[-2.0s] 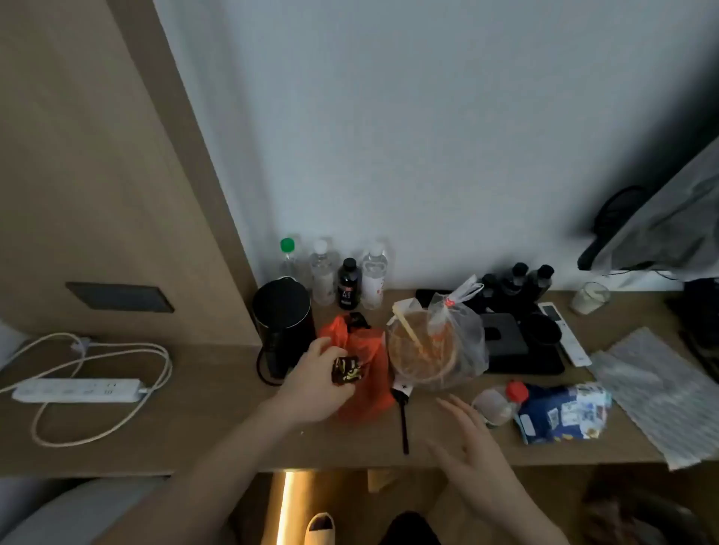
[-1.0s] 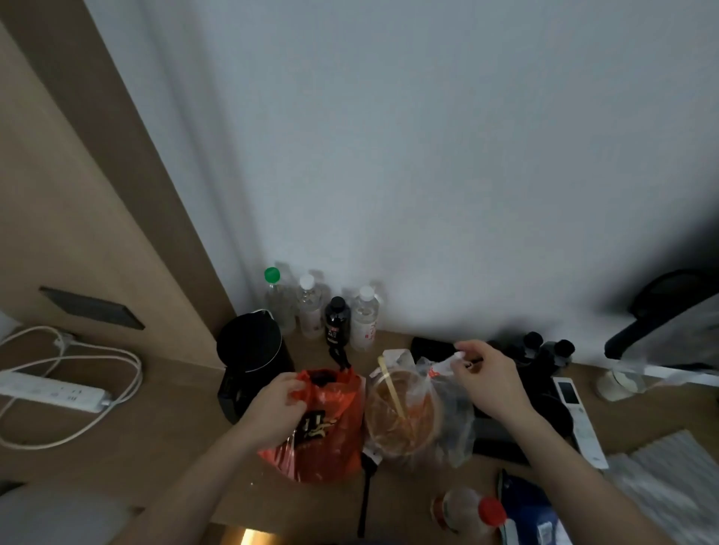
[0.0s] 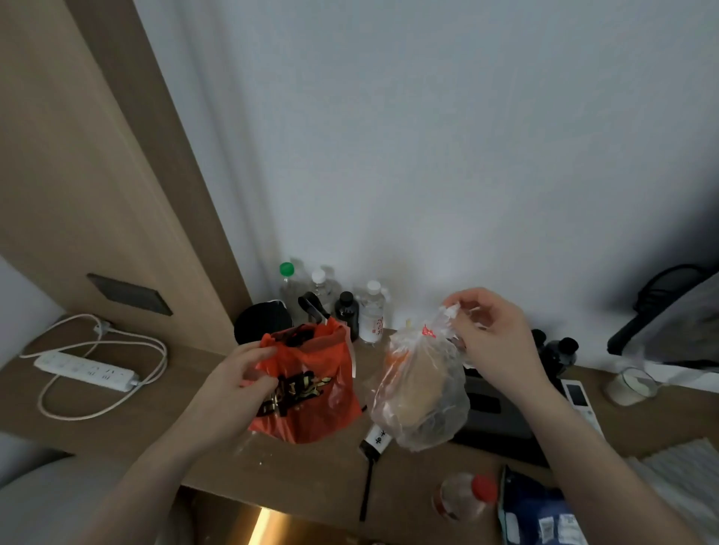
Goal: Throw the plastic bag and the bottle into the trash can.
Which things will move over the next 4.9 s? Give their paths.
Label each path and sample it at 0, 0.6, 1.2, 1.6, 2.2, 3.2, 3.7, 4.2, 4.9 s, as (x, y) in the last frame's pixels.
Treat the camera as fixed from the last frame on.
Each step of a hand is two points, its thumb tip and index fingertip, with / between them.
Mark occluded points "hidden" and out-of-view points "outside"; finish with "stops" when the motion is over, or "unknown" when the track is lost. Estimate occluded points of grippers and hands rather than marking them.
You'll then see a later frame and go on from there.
orange plastic bag: (307, 383) (258, 447) outside outside outside outside outside outside outside
clear plastic bag with takeout bowl: (421, 385) outside outside hidden hidden outside outside outside outside
left hand: (274, 374)/(283, 348) (174, 480)/(200, 446) outside outside outside outside outside outside outside
right hand: (452, 308)/(445, 307) (401, 435)/(381, 435) outside outside unknown

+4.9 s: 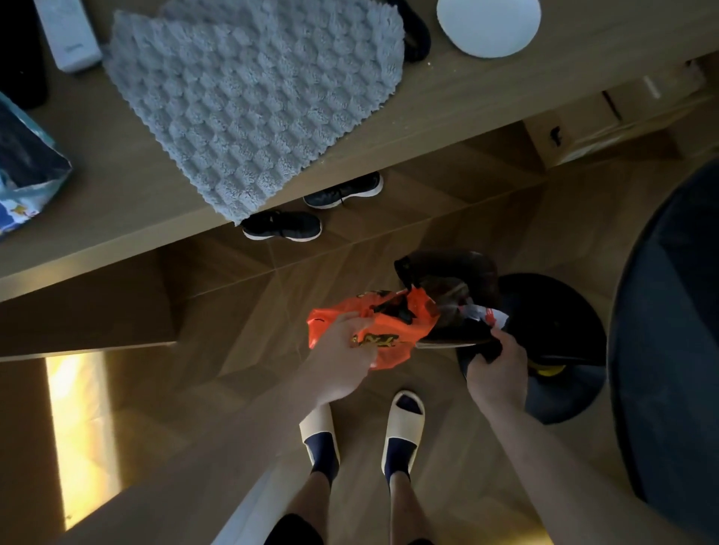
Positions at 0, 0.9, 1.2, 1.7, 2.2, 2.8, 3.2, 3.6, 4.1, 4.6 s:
orange plastic bag: (379, 326) (449, 295) stops
left hand: (373, 352)/(378, 318) (361, 375)/(368, 338) (222, 529)/(233, 439) outside unknown
right hand: (482, 355)/(493, 329) (472, 397)/(477, 345) (424, 451)/(423, 372) outside/(130, 507) unknown

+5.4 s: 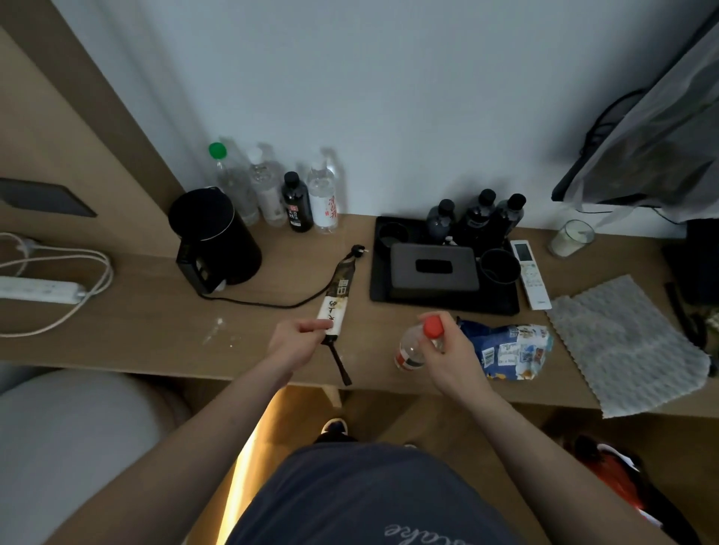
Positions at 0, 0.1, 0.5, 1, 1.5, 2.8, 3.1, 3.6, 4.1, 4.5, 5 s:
clear bottle with red cap: (415, 345) (420, 346) (436, 376) (448, 473) outside outside outside (675, 518) (656, 511) (641, 491) (611, 468)
long black and white utensil wrapper: (336, 303) (338, 307) (339, 355) (341, 419) (367, 529) (610, 531) (599, 502) (609, 485) (601, 485) (600, 492) (600, 492)
left hand: (324, 326)/(333, 320) (327, 331)/(336, 325) (335, 395)/(349, 385) (333, 471)/(343, 455) outside outside (600, 523)/(613, 524) (608, 496)/(616, 496) (614, 487)/(611, 471) (596, 492)/(597, 479) (577, 476)/(582, 468)
right hand: (418, 331)/(419, 319) (426, 333)/(426, 321) (452, 371)/(447, 351) (466, 485)/(463, 458) outside outside outside outside (654, 544)/(667, 537) (647, 530)/(649, 522) (633, 494)/(629, 485)

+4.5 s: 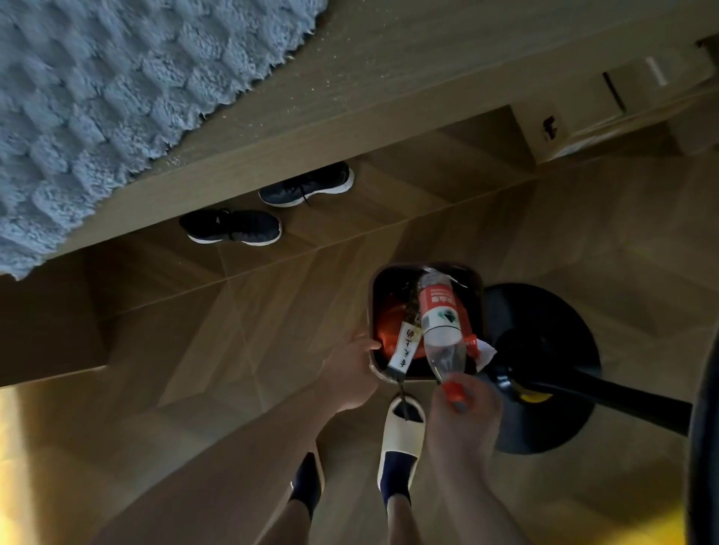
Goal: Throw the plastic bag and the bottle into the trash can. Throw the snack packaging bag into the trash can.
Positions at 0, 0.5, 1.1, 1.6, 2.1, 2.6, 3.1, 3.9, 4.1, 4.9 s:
clear bottle with red cap: (442, 329) (409, 309) (399, 314) stops
left hand: (369, 364)/(380, 338) (343, 350)/(357, 330) (194, 516)/(215, 415) unknown
right hand: (442, 391)/(445, 378) (436, 336)/(434, 324) (311, 475)/(305, 394) unknown

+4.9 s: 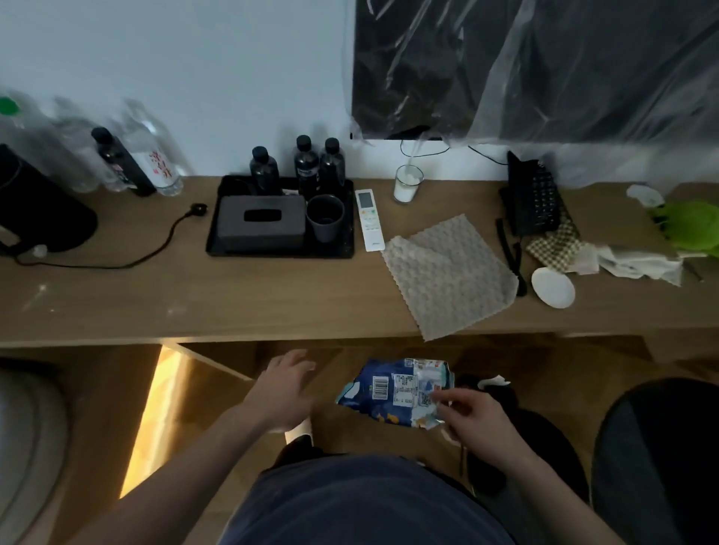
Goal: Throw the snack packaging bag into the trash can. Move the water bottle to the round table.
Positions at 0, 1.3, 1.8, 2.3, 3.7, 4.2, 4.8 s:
blue snack bag: (398, 392) (498, 399) (495, 398) (501, 395) stops
left hand: (319, 394)/(316, 358) (421, 422)/(419, 402) (420, 432)/(420, 410) (424, 435)/(418, 413) (285, 441)/(266, 392) (220, 424)/(197, 382) (176, 317)/(139, 289)
right hand: (437, 409)/(429, 398) (498, 417)/(506, 413) (479, 411)/(494, 402) (480, 419)/(487, 401) (366, 412)/(364, 360) (312, 378)/(309, 328) (281, 288)/(269, 251)

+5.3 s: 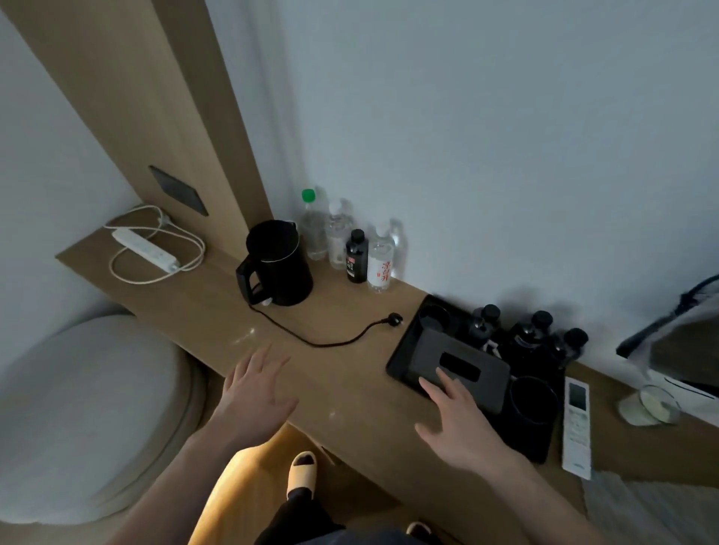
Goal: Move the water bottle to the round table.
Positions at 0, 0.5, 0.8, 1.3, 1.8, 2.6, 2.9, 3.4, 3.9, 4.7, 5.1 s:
small black bottle: (356, 256) (356, 256) (356, 256) (356, 256) (363, 252) (375, 262) (390, 298) (413, 296) (435, 295) (418, 283) (418, 283)
clear water bottle with white cap: (381, 260) (381, 260) (381, 260) (381, 260) (379, 254) (401, 303) (420, 350) (428, 378) (429, 382) (400, 358) (384, 340)
left hand: (299, 390)/(287, 346) (253, 338)/(255, 299) (278, 330)/(283, 287) (331, 272)/(344, 237) (353, 253)/(368, 231) (375, 254)/(384, 245) (399, 287)/(406, 279) (415, 293)/(425, 285) (437, 300)/(447, 291) (387, 255)/(402, 241) (339, 227)/(344, 215)
right hand: (413, 421)/(420, 373) (359, 392)/(381, 353) (371, 376)/(391, 336) (368, 288)/(389, 253) (371, 244)/(382, 217) (400, 270)/(407, 261) (421, 315)/(430, 305) (432, 349)/(441, 341) (430, 354)/(441, 346) (395, 327)/(404, 320) (378, 314)/(385, 304)

